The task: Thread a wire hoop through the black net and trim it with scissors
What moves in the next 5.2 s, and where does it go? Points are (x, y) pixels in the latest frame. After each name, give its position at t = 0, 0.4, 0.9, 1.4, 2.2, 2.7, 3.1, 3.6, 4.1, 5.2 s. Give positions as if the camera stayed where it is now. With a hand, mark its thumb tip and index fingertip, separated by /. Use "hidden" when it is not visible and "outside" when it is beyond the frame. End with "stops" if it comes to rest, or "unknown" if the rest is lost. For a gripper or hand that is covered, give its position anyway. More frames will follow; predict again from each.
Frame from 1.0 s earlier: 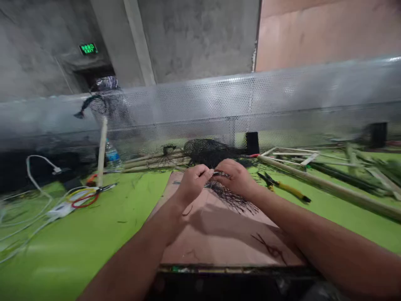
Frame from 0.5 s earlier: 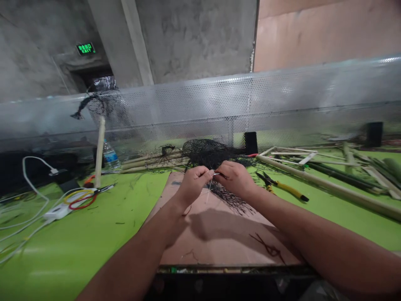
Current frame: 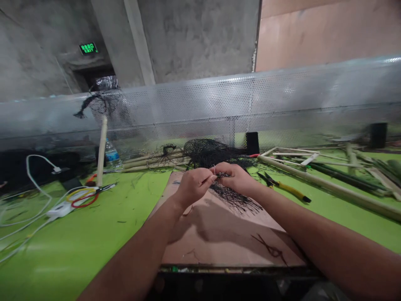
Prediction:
thin metal wire hoop: (215, 176) (213, 168) (208, 166) (212, 173) (216, 177) (212, 172) (210, 169) (213, 168) (216, 176) (212, 173)
left hand: (214, 177)/(208, 185) (211, 169)/(208, 178) (204, 163)/(203, 173) (212, 172)/(209, 181) (215, 178)/(209, 186) (215, 181)/(209, 185) (208, 166)/(204, 177) (207, 167)/(203, 177) (214, 174)/(208, 184) (212, 177)/(207, 183)
right hand: (216, 179)/(210, 176) (217, 168)/(214, 172) (213, 178)/(206, 181) (212, 178)/(213, 176) (217, 179)/(209, 175) (216, 170)/(213, 155) (217, 171)/(217, 152) (225, 161)/(221, 153) (214, 179)/(221, 182) (218, 174)/(214, 171)

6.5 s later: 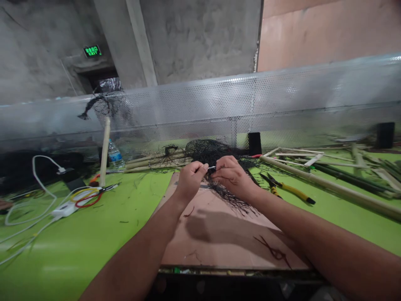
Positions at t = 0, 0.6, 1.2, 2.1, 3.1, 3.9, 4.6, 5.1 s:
thin metal wire hoop: (211, 168) (215, 175) (218, 173) (214, 171) (210, 166) (217, 174) (216, 171) (214, 173)
left hand: (207, 165)/(203, 176) (214, 174)/(210, 182) (217, 172)/(211, 182) (218, 182)/(211, 186) (205, 164)/(204, 174) (215, 174)/(211, 183) (213, 174)/(209, 181) (216, 180)/(209, 185)
right hand: (215, 178)/(212, 179) (213, 180)/(217, 183) (219, 174)/(225, 180) (215, 174)/(217, 179) (216, 177)/(210, 180) (219, 177)/(224, 183) (219, 173)/(215, 167) (214, 175)/(215, 179)

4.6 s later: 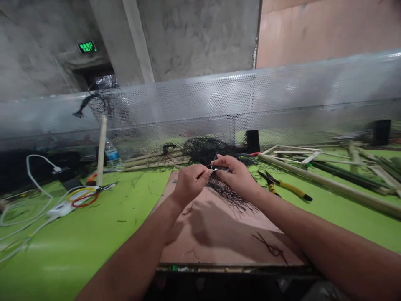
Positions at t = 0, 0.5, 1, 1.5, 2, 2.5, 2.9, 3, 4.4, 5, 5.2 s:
thin metal wire hoop: (214, 170) (212, 171) (211, 167) (207, 164) (214, 175) (215, 170) (218, 173) (217, 171) (212, 170) (211, 167) (211, 166)
left hand: (211, 172)/(207, 180) (214, 178)/(207, 183) (210, 166)/(206, 176) (203, 162)/(201, 171) (214, 175)/(208, 182) (215, 170)/(209, 181) (214, 173)/(208, 181) (214, 178)/(208, 183) (211, 170)/(207, 178) (207, 165)/(204, 174) (207, 165)/(203, 174)
right hand: (217, 172)/(213, 165) (212, 173)/(213, 177) (217, 167)/(216, 167) (217, 171)/(210, 169) (213, 180)/(216, 183) (218, 174)/(217, 178) (217, 172)/(222, 173) (216, 172)/(220, 173) (215, 168)/(214, 171) (215, 173)/(210, 173) (215, 175)/(211, 177)

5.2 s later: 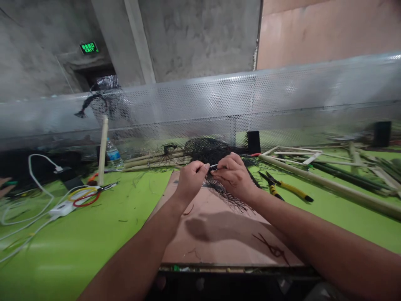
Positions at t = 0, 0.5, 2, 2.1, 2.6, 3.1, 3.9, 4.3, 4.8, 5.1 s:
black mesh net: (224, 193) (232, 193) (229, 192) (229, 192) (231, 188) (233, 193) (230, 194) (232, 191) stops
thin metal wire hoop: (212, 166) (216, 172) (216, 170) (216, 169) (216, 170) (217, 176) (219, 172) (217, 175) (218, 175) (217, 172)
left hand: (208, 165)/(205, 174) (214, 172)/(210, 180) (214, 170)/(210, 178) (214, 170)/(210, 178) (212, 168)/(208, 177) (216, 176)/(211, 183) stops
right hand: (217, 175)/(213, 177) (217, 176)/(217, 177) (217, 173)/(217, 172) (218, 172)/(218, 172) (222, 168)/(215, 163) (219, 178)/(221, 180) (220, 173)/(224, 175) (222, 177)/(215, 179) (221, 177)/(219, 176) (220, 174)/(220, 174)

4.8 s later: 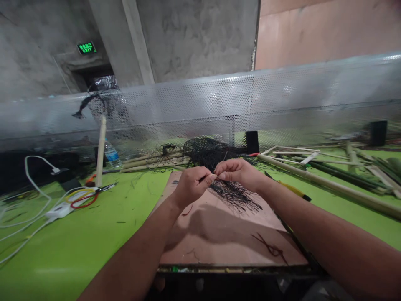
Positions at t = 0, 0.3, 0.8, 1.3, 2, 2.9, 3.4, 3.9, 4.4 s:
left hand: (215, 176)/(210, 183) (213, 173)/(209, 181) (212, 169)/(207, 178) (212, 174)/(208, 181) (215, 178)/(209, 185) (212, 173)/(207, 180) (213, 180)/(208, 183) (212, 173)/(208, 179) (212, 167)/(207, 177)

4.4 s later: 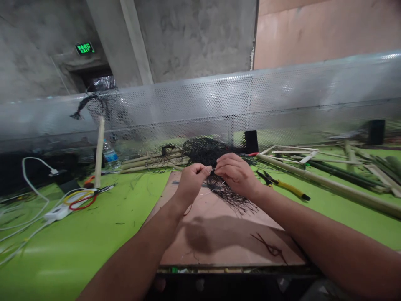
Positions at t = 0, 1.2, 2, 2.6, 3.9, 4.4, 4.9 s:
black mesh net: (227, 192) (230, 193) (230, 192) (229, 190) (229, 193) (224, 177) (219, 167)
left hand: (211, 167)/(206, 178) (214, 175)/(210, 182) (212, 179)/(206, 183) (212, 172)/(208, 180) (213, 172)/(210, 181) (203, 166)/(200, 176) (204, 171)/(202, 179)
right hand: (219, 173)/(215, 176) (217, 176)/(217, 178) (219, 177)/(214, 177) (219, 170)/(219, 171) (216, 177)/(216, 175) (243, 139)/(254, 139) unknown

